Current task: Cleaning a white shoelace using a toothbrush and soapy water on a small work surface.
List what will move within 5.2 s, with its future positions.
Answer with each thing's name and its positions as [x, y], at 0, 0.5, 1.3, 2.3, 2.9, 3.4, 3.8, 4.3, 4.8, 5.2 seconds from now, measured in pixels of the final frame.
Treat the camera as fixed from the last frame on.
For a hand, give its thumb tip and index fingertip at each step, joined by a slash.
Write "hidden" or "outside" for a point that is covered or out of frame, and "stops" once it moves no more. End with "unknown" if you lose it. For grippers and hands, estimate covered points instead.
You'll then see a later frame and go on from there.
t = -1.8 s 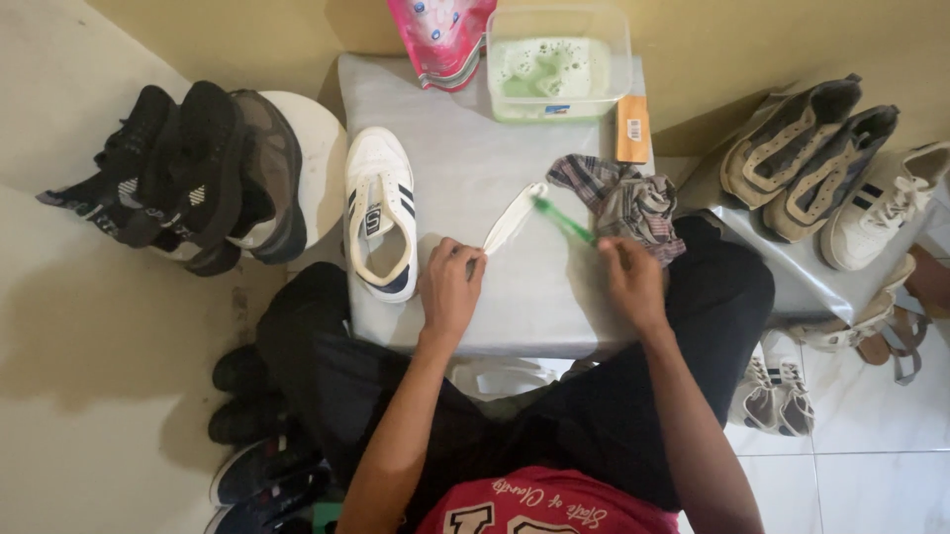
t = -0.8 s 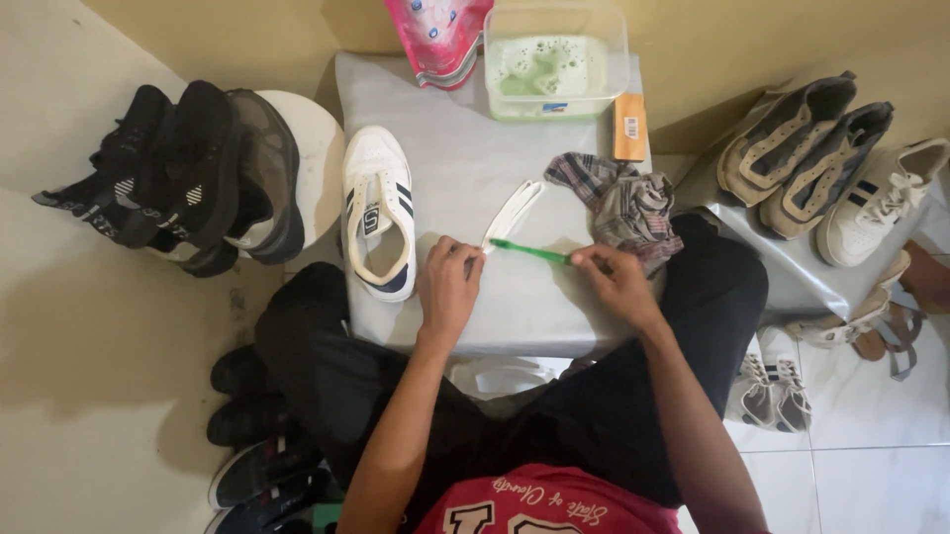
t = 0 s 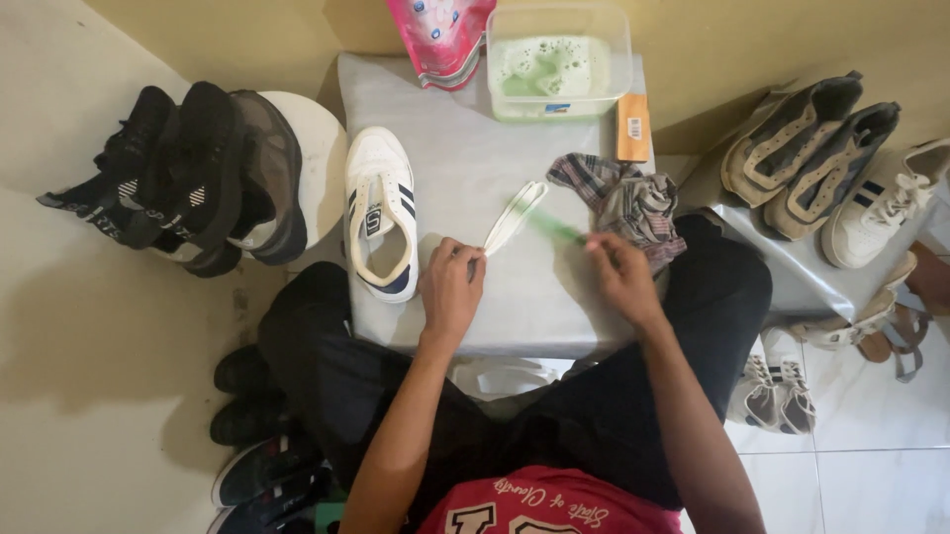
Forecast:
green toothbrush: [558, 228] [559, 218] [563, 214] [554, 235] [559, 228] [575, 208] [538, 254] [541, 241] [557, 214] [533, 253]
right hand: [586, 251]/[579, 249] [590, 245]/[583, 246] [590, 244]/[580, 246] [594, 255]/[586, 259] [593, 254]/[586, 259] [606, 235]/[598, 241] [582, 259]/[574, 263] [579, 259]/[567, 261] [583, 249]/[576, 265] [577, 250]/[570, 273]

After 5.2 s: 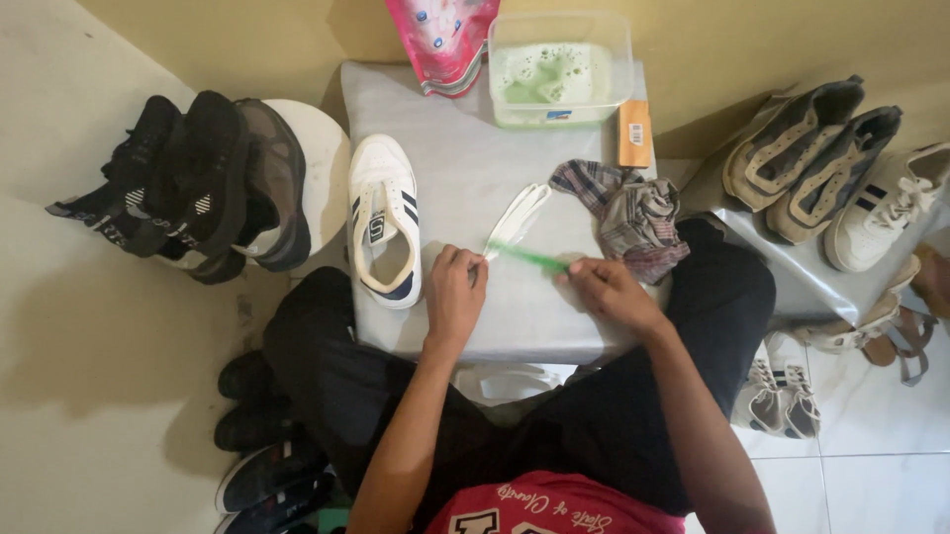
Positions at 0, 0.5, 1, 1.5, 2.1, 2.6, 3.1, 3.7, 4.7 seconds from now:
green toothbrush: [536, 260] [533, 258] [549, 242] [562, 225] [559, 230] [546, 238] [555, 236] [549, 250] [551, 250]
right hand: [579, 256]/[573, 279] [578, 263]/[571, 286] [583, 256]/[582, 284] [584, 259]/[578, 279] [586, 256]/[579, 284] [577, 268]/[567, 276] [586, 266]/[577, 276] [594, 261]/[590, 269] [589, 268]/[586, 269]

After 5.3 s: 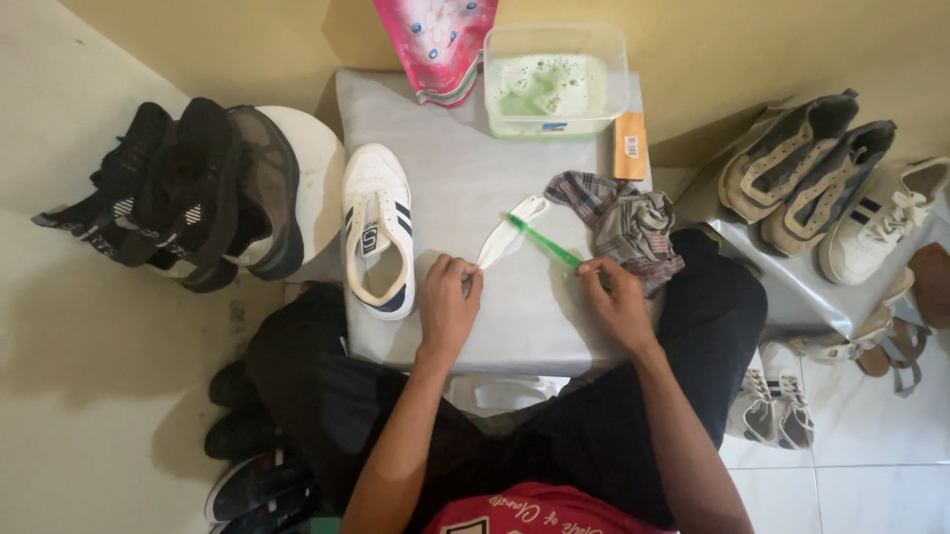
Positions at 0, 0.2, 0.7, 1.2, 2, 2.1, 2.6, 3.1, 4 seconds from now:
green toothbrush: [548, 245] [543, 254] [531, 271] [557, 243] [537, 265] [530, 267] [534, 261] [543, 249] [562, 253]
right hand: [584, 275]/[577, 276] [580, 278]/[574, 282] [572, 283]/[569, 287] [589, 273]/[585, 277] [581, 278]/[575, 293] [571, 282]/[565, 300] [570, 281]/[563, 294] [579, 280]/[573, 284] [601, 276]/[596, 287]

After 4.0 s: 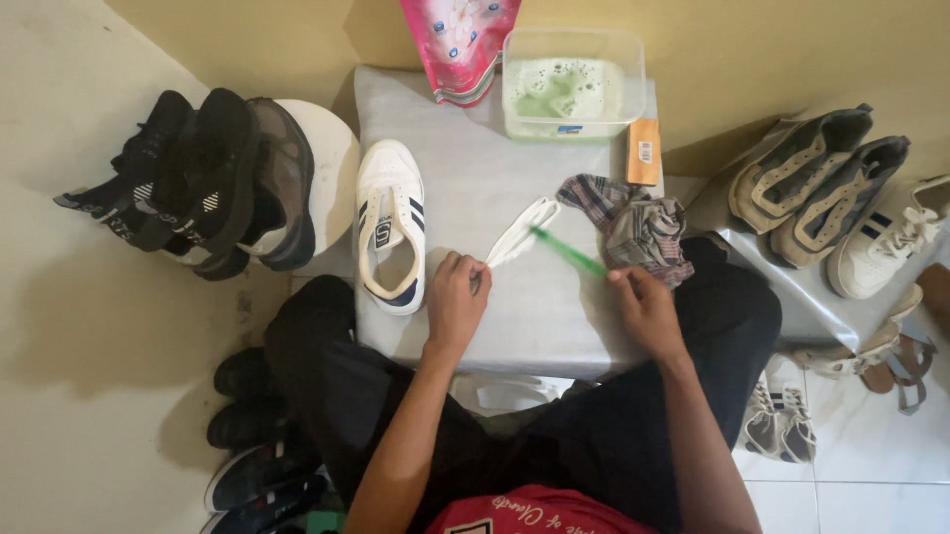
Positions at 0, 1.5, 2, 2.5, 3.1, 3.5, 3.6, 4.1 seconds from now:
green toothbrush: [573, 255] [569, 242] [562, 245] [563, 241] [559, 265] [571, 249] [557, 263] [548, 260]
right hand: [611, 280]/[605, 291] [600, 271]/[590, 286] [596, 271]/[588, 290] [597, 269]/[590, 281] [602, 276]/[597, 296] [609, 269]/[603, 290] [600, 273]/[595, 296] [590, 272]/[584, 288]

